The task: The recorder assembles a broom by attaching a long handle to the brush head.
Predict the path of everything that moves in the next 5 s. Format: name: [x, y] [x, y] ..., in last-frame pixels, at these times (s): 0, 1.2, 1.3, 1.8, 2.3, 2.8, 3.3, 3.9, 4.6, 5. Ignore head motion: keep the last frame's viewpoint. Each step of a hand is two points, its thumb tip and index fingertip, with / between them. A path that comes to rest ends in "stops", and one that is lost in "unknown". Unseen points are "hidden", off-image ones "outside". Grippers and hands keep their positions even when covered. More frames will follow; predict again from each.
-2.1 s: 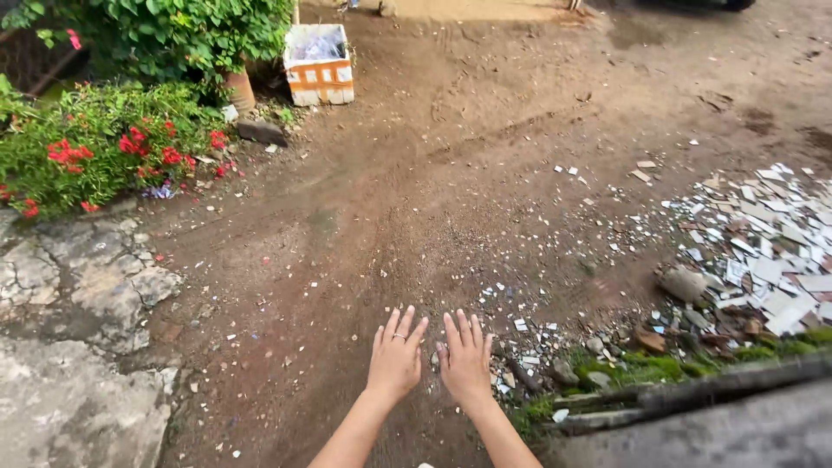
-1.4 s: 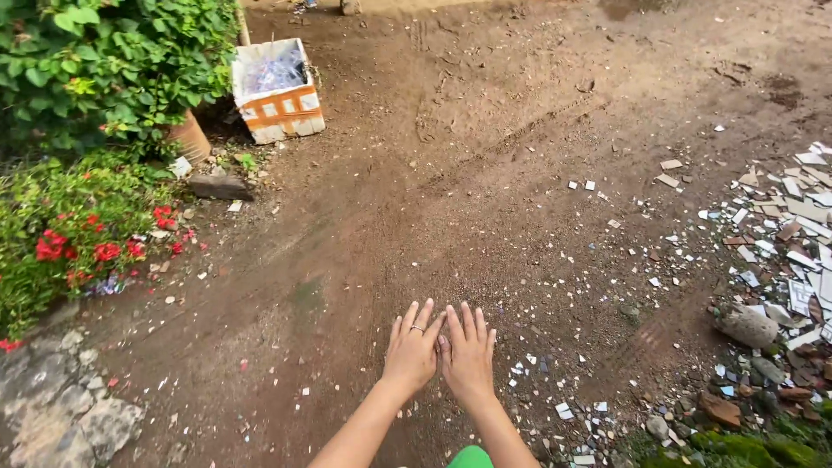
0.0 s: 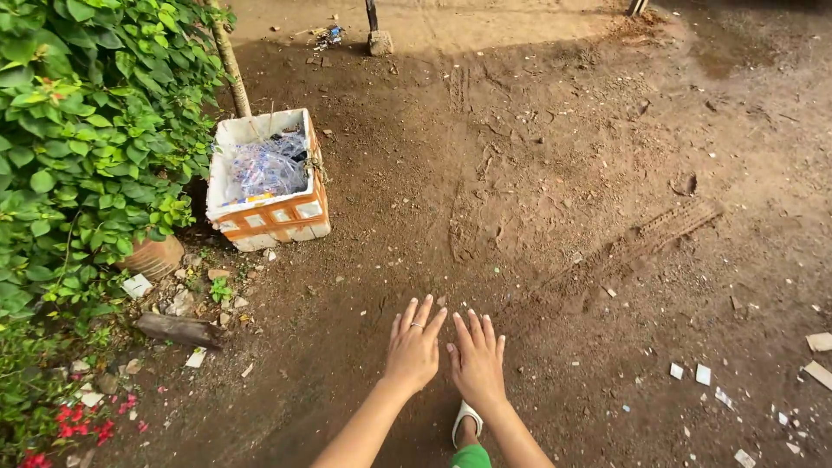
left hand: [433, 340]/[441, 309] [464, 95]/[465, 81] [468, 83]/[468, 69] [477, 41]/[476, 26] outside outside outside outside outside outside
right hand: [451, 346]/[459, 315] [467, 94]/[471, 81] [470, 85]/[474, 72] [482, 39]/[483, 27] outside outside outside outside outside outside

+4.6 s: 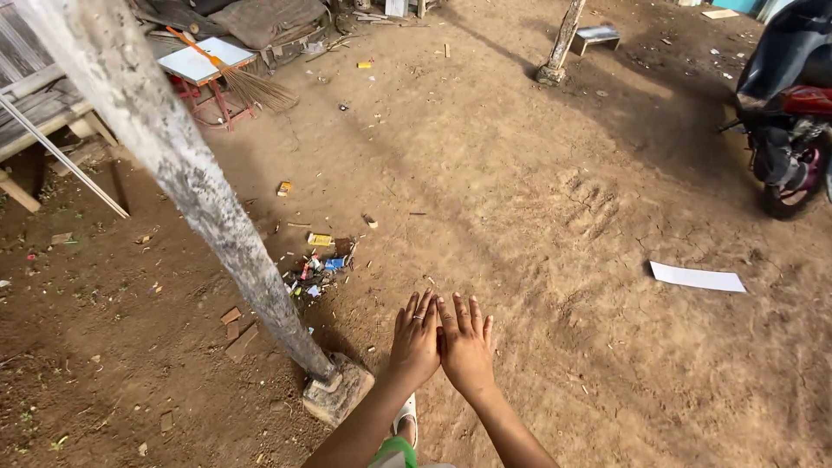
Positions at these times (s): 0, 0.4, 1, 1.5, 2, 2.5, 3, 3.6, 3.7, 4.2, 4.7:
stick broom with orange handle: [216, 61] [216, 61] [216, 61] [216, 61] [216, 61] [216, 61] [216, 61] [216, 61] [216, 61] [216, 61] [200, 54]
left hand: [441, 330]/[432, 295] [426, 230]/[422, 198] [435, 126]/[426, 108] [389, 77]/[380, 61] [354, 43]/[344, 29] [319, 13]/[305, 4] outside outside outside [219, 6]/[205, 3] [209, 51]/[195, 51]
right hand: [439, 327]/[443, 297] [430, 224]/[433, 201] [436, 122]/[432, 103] [390, 76]/[384, 61] [354, 40]/[349, 27] [320, 9]/outside outside outside outside outside [201, 42]/[189, 41]

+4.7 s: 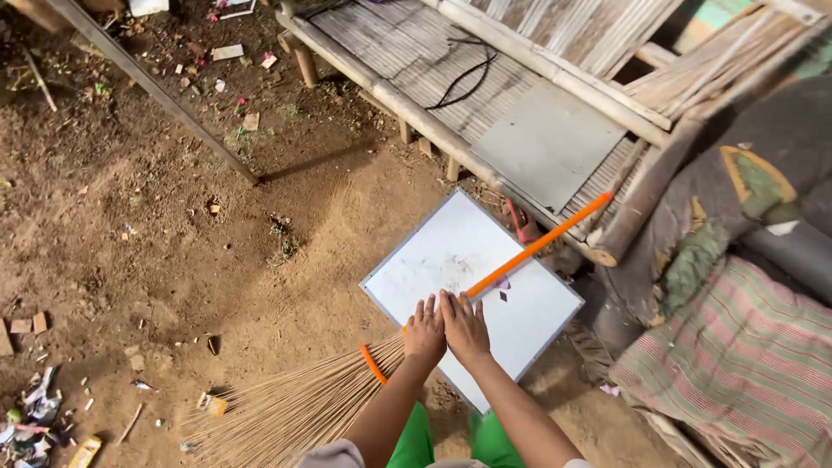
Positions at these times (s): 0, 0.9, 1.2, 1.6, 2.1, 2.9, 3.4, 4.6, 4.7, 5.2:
stick broom with orange handle: [462, 299] [484, 311] [497, 352] outside outside outside outside outside outside outside
left hand: [440, 330]/[439, 297] [424, 350]/[426, 327] [440, 383]/[434, 369] outside outside outside unknown
right hand: [447, 318]/[443, 291] [445, 325]/[446, 325] [447, 370]/[449, 371] outside outside outside outside outside outside outside

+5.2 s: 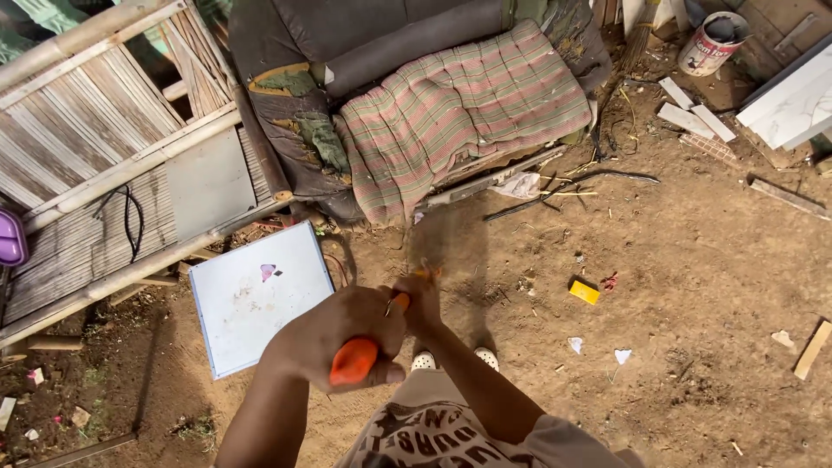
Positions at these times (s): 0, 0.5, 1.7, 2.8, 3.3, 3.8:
stick broom with orange handle: [403, 300] [407, 286] [538, 238] [511, 111] [517, 87] [596, 29]
left hand: [401, 375]/[382, 354] [410, 378]/[389, 355] [559, 308]/[550, 289] [474, 116]/[466, 97] [469, 49]/[469, 41] outside
right hand: [385, 285]/[395, 286] [389, 275]/[403, 281] [515, 233]/[521, 237] [508, 124]/[511, 129] [521, 118]/[523, 122] [572, 73]/[579, 78]

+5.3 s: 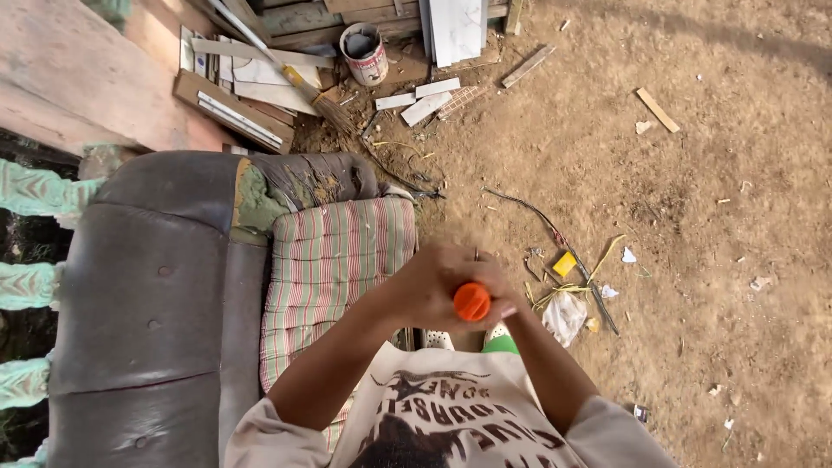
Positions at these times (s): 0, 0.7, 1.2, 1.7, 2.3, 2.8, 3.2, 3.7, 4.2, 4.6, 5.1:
stick broom with orange handle: [471, 289] [427, 157] [431, 120] [386, 105] [338, 36] [364, 76] [400, 85] [402, 87] [469, 118] [506, 185] [471, 119]
left hand: [510, 312]/[488, 296] [470, 213]/[468, 200] [469, 168]/[441, 163] [407, 148]/[383, 132] [328, 11]/[307, 0] [327, 37]/[315, 41] [392, 108]/[384, 94] [399, 116]/[384, 94] [431, 130]/[422, 100] [496, 198]/[492, 174] [458, 144]/[444, 120]
right hand: [468, 269]/[463, 261] [440, 208]/[442, 197] [411, 153]/[421, 152] [377, 145]/[387, 145] [332, 79]/[339, 69] [359, 124]/[370, 120] [389, 111]/[395, 109] [385, 112]/[395, 112] [430, 152]/[442, 154] [467, 204]/[480, 205] [441, 141]/[453, 141]

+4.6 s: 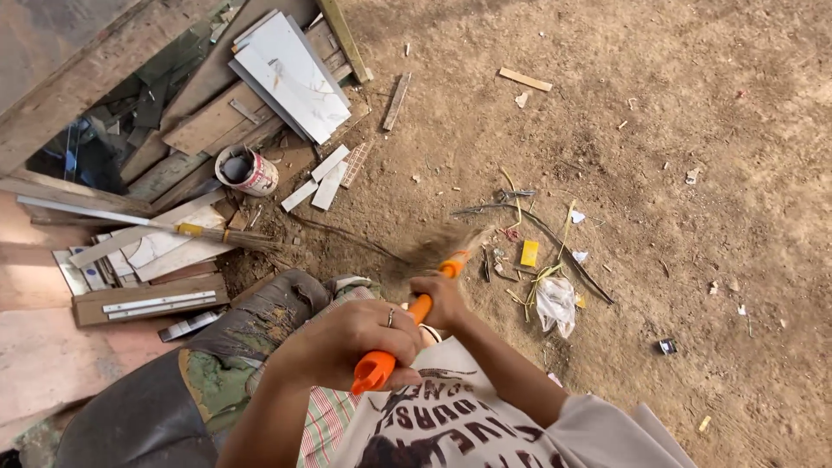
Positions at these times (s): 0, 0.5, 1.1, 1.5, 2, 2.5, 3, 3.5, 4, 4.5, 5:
stick broom with orange handle: [428, 298] [357, 268] [285, 241] [263, 177] [291, 87] [364, 93] [318, 94] [313, 63] outside outside outside
left hand: [415, 381]/[398, 362] [343, 375]/[316, 358] [285, 317]/[261, 302] [219, 222]/[198, 216] [260, 97]/[231, 81] [305, 71]/[294, 58] [255, 108]/[242, 87] [232, 94]/[225, 77] outside outside outside
right hand: [408, 305]/[420, 298] [349, 268]/[360, 263] [289, 255]/[297, 252] [278, 209]/[290, 202] [299, 133]/[308, 131] [365, 137]/[377, 133] [325, 125]/[334, 121] [323, 96]/[331, 100] [288, 47]/[298, 50] [356, 26]/[361, 23] outside

